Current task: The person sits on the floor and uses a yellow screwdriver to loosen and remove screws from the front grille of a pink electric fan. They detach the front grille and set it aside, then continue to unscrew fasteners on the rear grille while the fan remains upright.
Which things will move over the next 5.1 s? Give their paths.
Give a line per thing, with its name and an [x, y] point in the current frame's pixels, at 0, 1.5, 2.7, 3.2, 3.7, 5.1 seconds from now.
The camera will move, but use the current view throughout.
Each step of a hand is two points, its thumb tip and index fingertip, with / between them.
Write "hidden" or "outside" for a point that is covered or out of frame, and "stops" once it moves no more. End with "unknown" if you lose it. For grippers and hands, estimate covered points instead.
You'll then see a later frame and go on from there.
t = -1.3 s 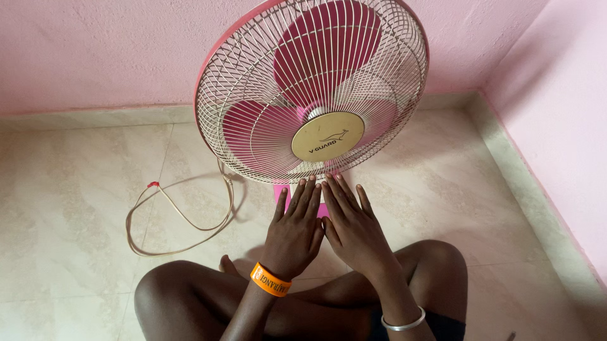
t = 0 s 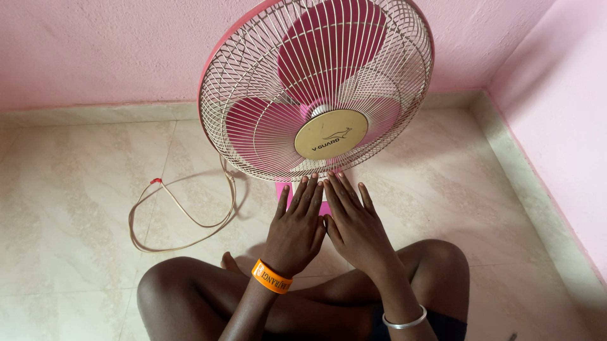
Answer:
beige power cord with red tape: [188, 214] [188, 214] [188, 214] [188, 214] [198, 217] [256, 202]
left hand: [325, 218]/[318, 182] [316, 218]/[314, 180] [269, 220]/[268, 205] [229, 231]/[212, 216] [228, 224]/[224, 218] [243, 165]/[245, 162]
right hand: [325, 216]/[328, 180] [331, 212]/[335, 178] [356, 216]/[361, 191] [473, 249]/[473, 237] [476, 292]/[491, 284] outside

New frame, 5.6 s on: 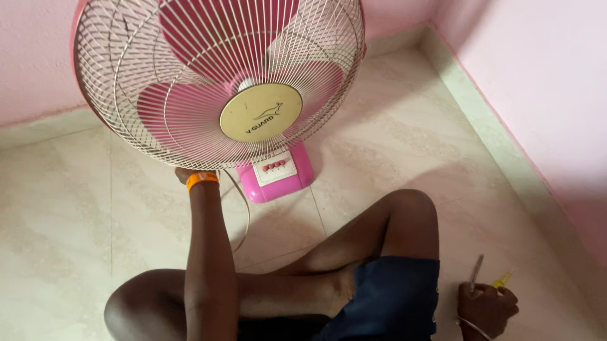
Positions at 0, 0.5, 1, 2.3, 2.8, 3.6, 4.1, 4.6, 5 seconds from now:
pink table fan: [244, 89] [244, 89] [244, 89] [246, 88] [243, 90] [248, 90] [240, 91] [211, 100] [193, 117]
beige power cord with red tape: [237, 194] [236, 210] [235, 214] [223, 208] stops
yellow screwdriver: [499, 283] [499, 291] [500, 286] hidden [332, 188] stops
gray-handled screwdriver: [474, 279] [482, 281] [488, 278] [478, 229] [451, 188] [328, 138] [291, 143] [284, 168] [270, 196]
left hand: [185, 152]/[189, 146] [220, 180]/[227, 181] [223, 185]/[229, 192] [270, 167]/[249, 157] [266, 167]/[245, 158] [268, 167]/[235, 158] [264, 169]/[234, 154] [243, 178]/[230, 159] [230, 188]/[225, 170]
right hand: [464, 282]/[475, 288] [476, 284]/[484, 292] [480, 285]/[490, 293] [471, 230]/[477, 245] [455, 195]/[459, 197] [342, 146]/[335, 147] [302, 153]/[297, 148] [287, 180]/[283, 173] [266, 200]/[267, 196]

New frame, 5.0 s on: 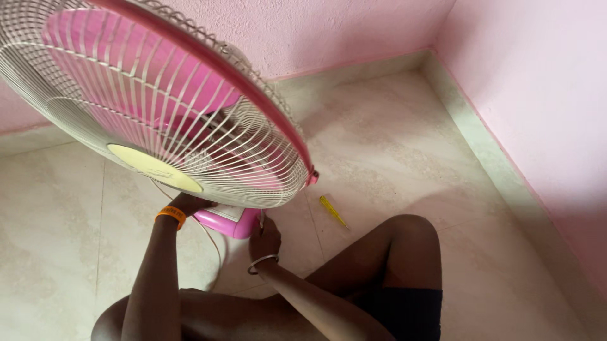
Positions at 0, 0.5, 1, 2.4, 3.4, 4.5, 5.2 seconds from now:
pink table fan: [185, 128] [172, 126] [162, 149] [164, 147] [171, 145] stops
yellow screwdriver: [333, 211] [333, 211] [333, 211] [333, 211] [328, 198] [307, 200] [303, 206]
gray-handled screwdriver: [262, 223] [296, 198] [300, 199] [291, 256] [290, 266] stops
left hand: [219, 202]/[215, 183] [210, 207]/[201, 192] [292, 238]/[294, 223] [286, 181]/[279, 186] [291, 174]/[284, 178] stops
right hand: [257, 219]/[258, 214] [285, 202]/[279, 199] [301, 216]/[296, 217] [299, 256]/[299, 256] [319, 206]/[325, 201] [309, 207]/[306, 193] [309, 206]/[301, 193]

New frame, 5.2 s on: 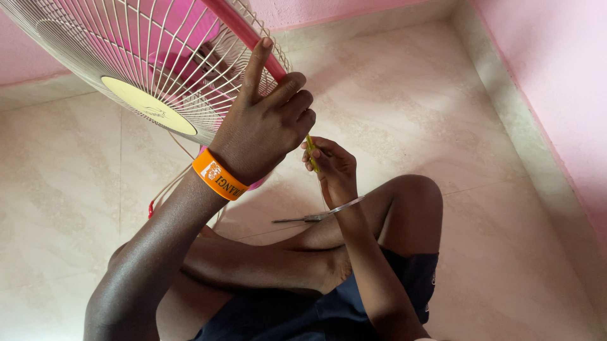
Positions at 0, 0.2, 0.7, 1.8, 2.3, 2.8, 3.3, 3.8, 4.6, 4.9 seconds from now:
pink table fan: [175, 76] [175, 76] [176, 78] [180, 79] [180, 82] [181, 81] [195, 89] [204, 84] [263, 75] [292, 74]
yellow screwdriver: [311, 152] [311, 154] [309, 157] [319, 154] [320, 145] [316, 126] hidden hidden hidden hidden
left hand: [295, 110]/[290, 118] [295, 109]/[291, 116] [298, 110]/[293, 116] [302, 111]/[324, 91] [302, 110]/[316, 98] [249, 162]/[255, 163] [216, 183]/[217, 184] [214, 174]/[216, 179] [193, 165]/[194, 164] [172, 162]/[178, 171]
right hand: [317, 152]/[310, 140] [317, 151]/[308, 141] [316, 148]/[299, 151] [313, 150]/[303, 146] [308, 149]/[311, 141] [303, 119]/[300, 113] [256, 96]/[254, 94] [254, 93]/[254, 91] [275, 108]/[278, 105] [283, 112]/[288, 109]

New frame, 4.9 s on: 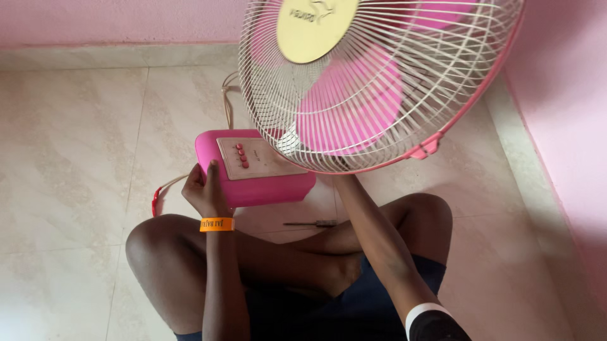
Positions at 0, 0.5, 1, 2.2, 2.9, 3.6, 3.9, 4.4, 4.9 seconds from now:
pink table fan: [337, 104] [367, 109] [371, 115] [363, 132] [357, 137] [355, 140] stops
left hand: [213, 163]/[216, 172] [214, 161]/[217, 168] [215, 157]/[212, 173] [221, 143]/[216, 154] [224, 133]/[220, 141] [227, 128]/[218, 136] [226, 120]/[216, 133] [219, 119]/[210, 136] [221, 115]/[212, 137]
right hand: [317, 136]/[320, 134] [323, 136]/[329, 135] [325, 145]/[332, 144] [321, 143]/[334, 143] [317, 147]/[327, 152] [317, 148]/[322, 159] [316, 149]/[319, 159] [316, 151]/[318, 160] [317, 154]/[319, 164]

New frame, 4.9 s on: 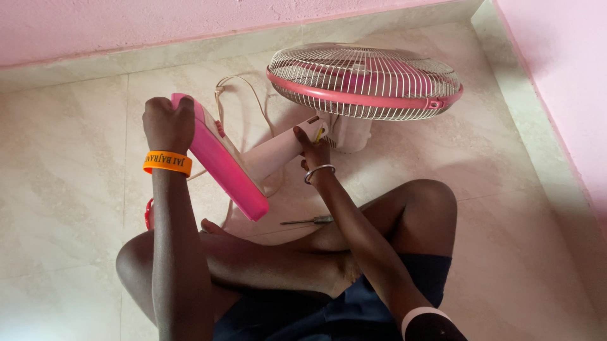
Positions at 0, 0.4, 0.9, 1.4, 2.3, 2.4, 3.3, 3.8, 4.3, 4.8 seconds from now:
pink table fan: [330, 109] [331, 108] [326, 106] [324, 107] [320, 109] [321, 108] [317, 106] [315, 107] [315, 124] [315, 125]
yellow screwdriver: [319, 134] [319, 136] [319, 137] [314, 138] [396, 146] [416, 140] [430, 107] [425, 95] [411, 120] [404, 120]
left hand: [185, 98]/[179, 122] [191, 98]/[182, 126] [198, 108]/[181, 130] [229, 114]/[213, 109] [318, 107]/[310, 91] [320, 106]/[310, 92] [328, 118]/[312, 109] [328, 121]/[315, 113] [346, 73]/[340, 76] [395, 103]/[424, 71]
right hand: [297, 129]/[302, 140] [297, 131]/[301, 139] [297, 133]/[300, 141] [297, 133]/[300, 141] [381, 134]/[386, 127] [399, 120]/[418, 111] [405, 93]/[426, 74] [397, 85]/[416, 62] [399, 137]/[408, 107] [400, 123]/[408, 105]

